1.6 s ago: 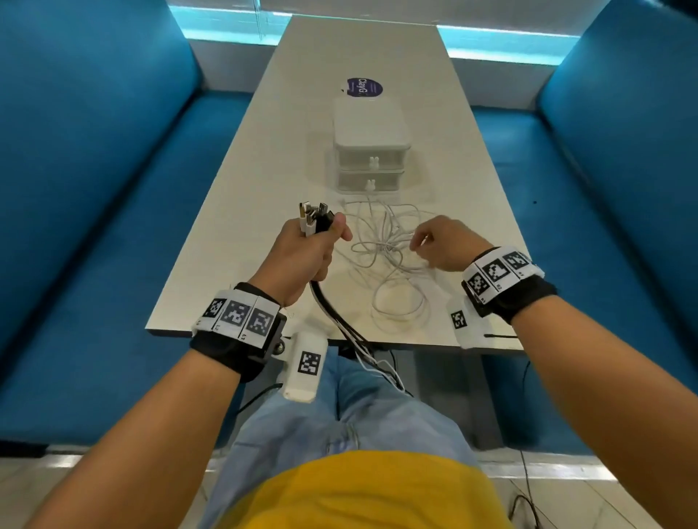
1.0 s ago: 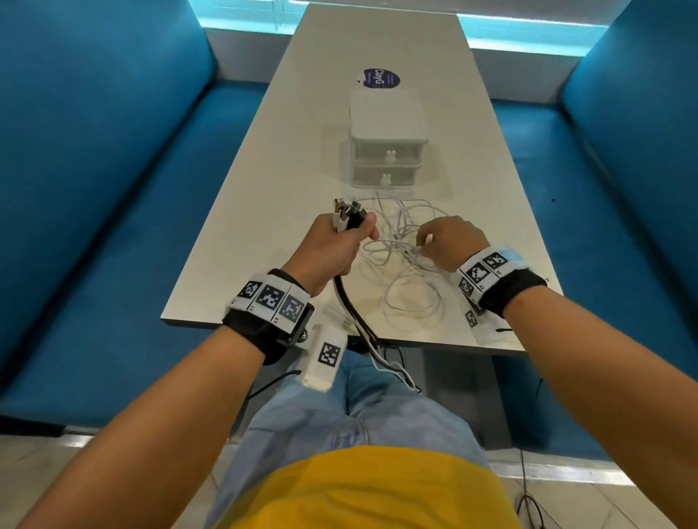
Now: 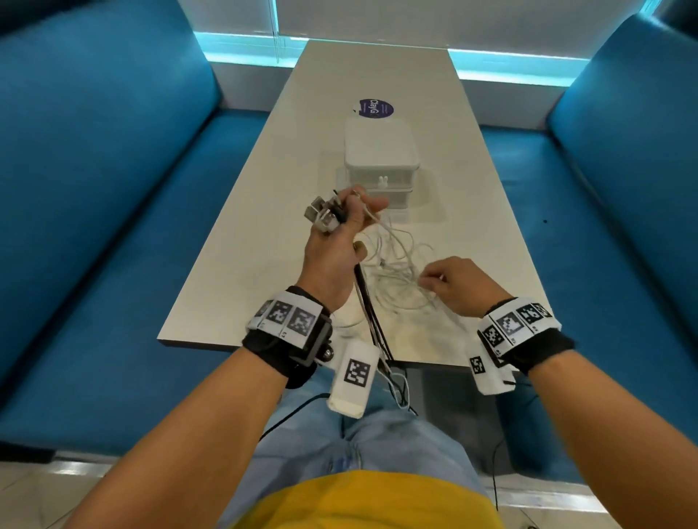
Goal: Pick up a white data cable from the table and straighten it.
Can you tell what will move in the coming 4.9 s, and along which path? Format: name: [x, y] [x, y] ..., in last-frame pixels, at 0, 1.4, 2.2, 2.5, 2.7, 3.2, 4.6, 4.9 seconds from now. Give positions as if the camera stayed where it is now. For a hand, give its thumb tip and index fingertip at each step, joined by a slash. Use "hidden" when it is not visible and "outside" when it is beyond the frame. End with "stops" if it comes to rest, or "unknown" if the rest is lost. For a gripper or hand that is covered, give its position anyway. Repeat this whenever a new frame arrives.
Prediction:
bundle of black and white cables: [330, 218] [327, 208] [403, 236] [369, 223] [305, 198] [352, 197] [272, 198] [302, 184]
white data cable: [395, 251] [388, 265] [433, 262] [410, 257] [418, 252] [418, 241] [403, 216] [380, 227]
left hand: [356, 197]/[368, 199] [352, 187]/[385, 189] [433, 253]/[434, 244] [400, 225]/[405, 225] [342, 187]/[349, 189] [407, 184]/[415, 186] [299, 169]/[318, 177] [336, 168]/[355, 178]
right hand: [420, 281]/[419, 288] [413, 254]/[406, 258] [445, 250]/[427, 235] [441, 255]/[437, 253] [478, 280]/[474, 284] [420, 220]/[416, 209] [480, 232]/[487, 249] [446, 243]/[464, 180]

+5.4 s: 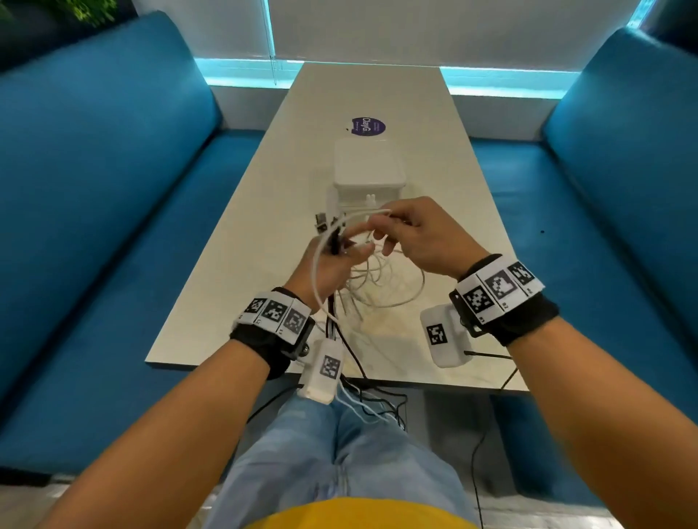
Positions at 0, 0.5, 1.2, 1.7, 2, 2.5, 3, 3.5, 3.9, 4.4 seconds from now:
bundle of black and white cables: [333, 240] [362, 246] [274, 218] [292, 217] [266, 221] [261, 224] [326, 225] [374, 253] [378, 241] [502, 252]
white data cable: [354, 218] [406, 176] [339, 251] [349, 265] [335, 245] [338, 233] [279, 182] [408, 194] [542, 283] [588, 443]
left hand: [371, 242]/[372, 224] [392, 251]/[386, 255] [310, 205]/[315, 210] [334, 204]/[339, 205] [311, 202]/[319, 202] [303, 200]/[313, 197] [366, 231]/[364, 209] [384, 259]/[377, 266] [391, 247]/[386, 253] [536, 250]/[537, 296]
right hand: [374, 219]/[368, 233] [406, 179]/[407, 146] [438, 267]/[435, 253] [363, 259]/[368, 258] [405, 253]/[419, 260] [454, 237]/[458, 236] [369, 214]/[367, 230] [490, 186]/[451, 182] [560, 329]/[567, 334] [620, 438]/[604, 445]

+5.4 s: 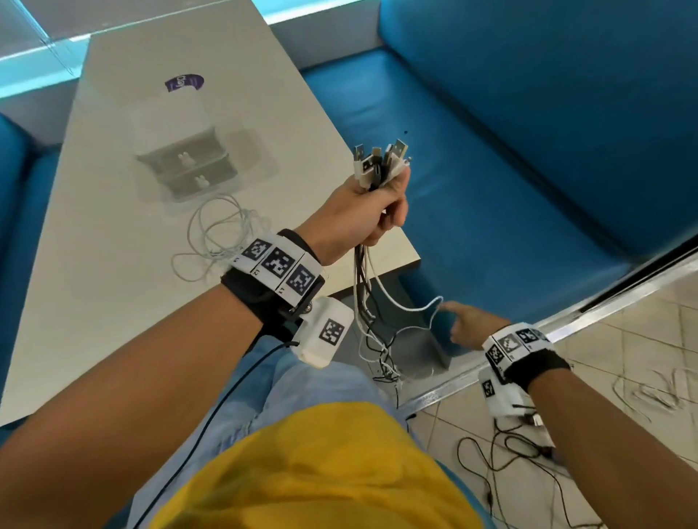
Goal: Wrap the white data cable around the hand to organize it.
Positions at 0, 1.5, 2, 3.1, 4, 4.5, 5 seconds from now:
bundle of black and white cables: [376, 175] [364, 172] [294, 142] [374, 125] [403, 222] [300, 293] [237, 286]
white data cable: [409, 308] [369, 286] hidden hidden hidden hidden hidden
left hand: [406, 164]/[393, 218] [387, 186]/[385, 192] [323, 111]/[308, 150] [413, 132]/[383, 165] [417, 236]/[412, 244] [294, 219]/[307, 206] [226, 197]/[208, 169]
right hand: [457, 330]/[436, 315] [371, 92]/[329, 124] [409, 265]/[413, 307] [416, 303]/[436, 310] [460, 298]/[466, 298] [217, 196]/[243, 215] [100, 160]/[151, 191]

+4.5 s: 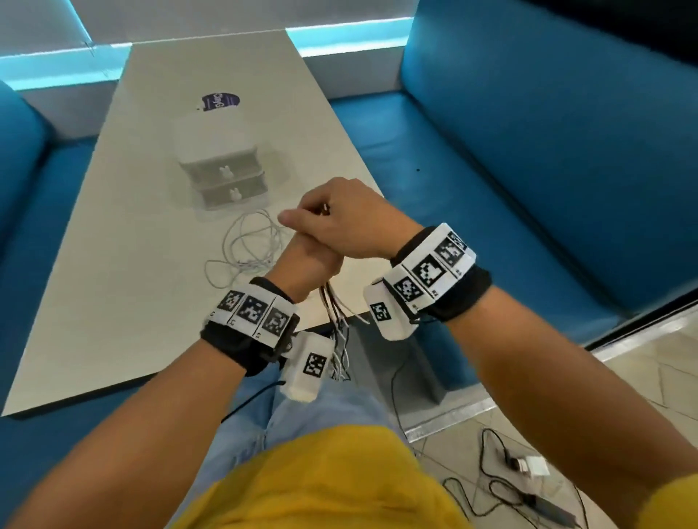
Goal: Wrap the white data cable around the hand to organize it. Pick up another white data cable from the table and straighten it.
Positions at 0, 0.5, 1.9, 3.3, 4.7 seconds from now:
bundle of black and white cables: [333, 311] [277, 297] [177, 265] [148, 207] [93, 216]
white data cable: [249, 245] [249, 245] [246, 242] [261, 219] [248, 214]
left hand: [336, 241]/[348, 230] [282, 214]/[265, 187] [213, 266]/[215, 260] [192, 208]/[186, 197] [110, 185]/[129, 213]
right hand: [279, 214]/[294, 232] [187, 170]/[217, 201] [254, 272]/[255, 280] [270, 200]/[261, 199] [348, 193]/[351, 199]

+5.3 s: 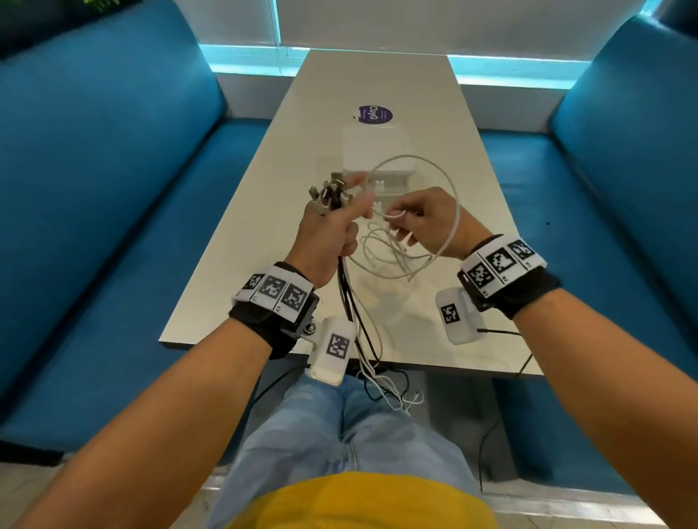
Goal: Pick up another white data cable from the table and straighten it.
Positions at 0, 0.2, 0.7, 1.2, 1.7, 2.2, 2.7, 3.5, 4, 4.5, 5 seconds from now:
bundle of black and white cables: [333, 199] [355, 212] [365, 211] [382, 231] [392, 224] [374, 227] [383, 226] [372, 216] [444, 219] [597, 285] [594, 271]
white data cable: [409, 224] [396, 237] [415, 234] [444, 225] [409, 272] [428, 251] [396, 275] [464, 246] [545, 345] [545, 439] [576, 462]
left hand: [368, 193]/[372, 186] [389, 215]/[388, 214] [394, 206]/[407, 213] [395, 243]/[397, 250] [394, 237]/[395, 243] [387, 233]/[382, 244] [399, 242]/[391, 247] [390, 225]/[379, 233] [467, 235]/[461, 248] [637, 291]/[603, 321] [627, 272]/[603, 307]
right hand: [393, 213]/[385, 222] [395, 211]/[379, 209] [442, 203]/[427, 212] [494, 195]/[489, 181] [410, 239]/[409, 249] [420, 212]/[428, 233] [450, 215]/[444, 181] [504, 180]/[488, 190] [620, 359]/[604, 364] [565, 396]/[559, 413] [565, 441]/[539, 438]

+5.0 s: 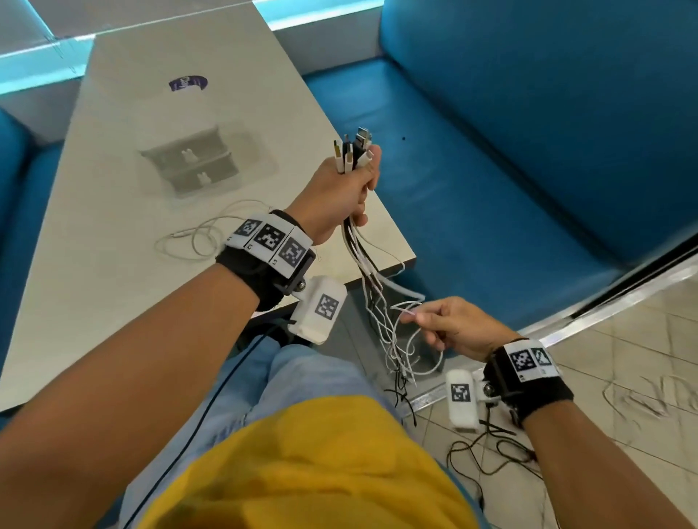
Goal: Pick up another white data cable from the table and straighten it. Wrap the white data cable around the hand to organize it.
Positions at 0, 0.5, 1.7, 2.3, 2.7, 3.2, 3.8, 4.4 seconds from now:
bundle of black and white cables: [352, 156] [326, 129] [358, 148] [359, 270] [352, 157] [283, 106] [409, 229] [357, 112]
white data cable: [412, 322] [417, 314] [397, 290] [400, 331] [378, 322] hidden hidden hidden
left hand: [379, 146]/[370, 184] [357, 113]/[348, 157] [387, 161]/[381, 184] [378, 201]/[378, 201] [364, 175]/[367, 191] [306, 91]/[318, 128] [405, 238]/[395, 235] [391, 111]/[355, 151]
right hand: [414, 310]/[401, 318] [463, 326]/[456, 337] [446, 294]/[453, 300] [304, 139]/[332, 175] [352, 71]/[331, 76] [412, 262]/[412, 299] [421, 194]/[416, 195] [401, 302]/[418, 317]

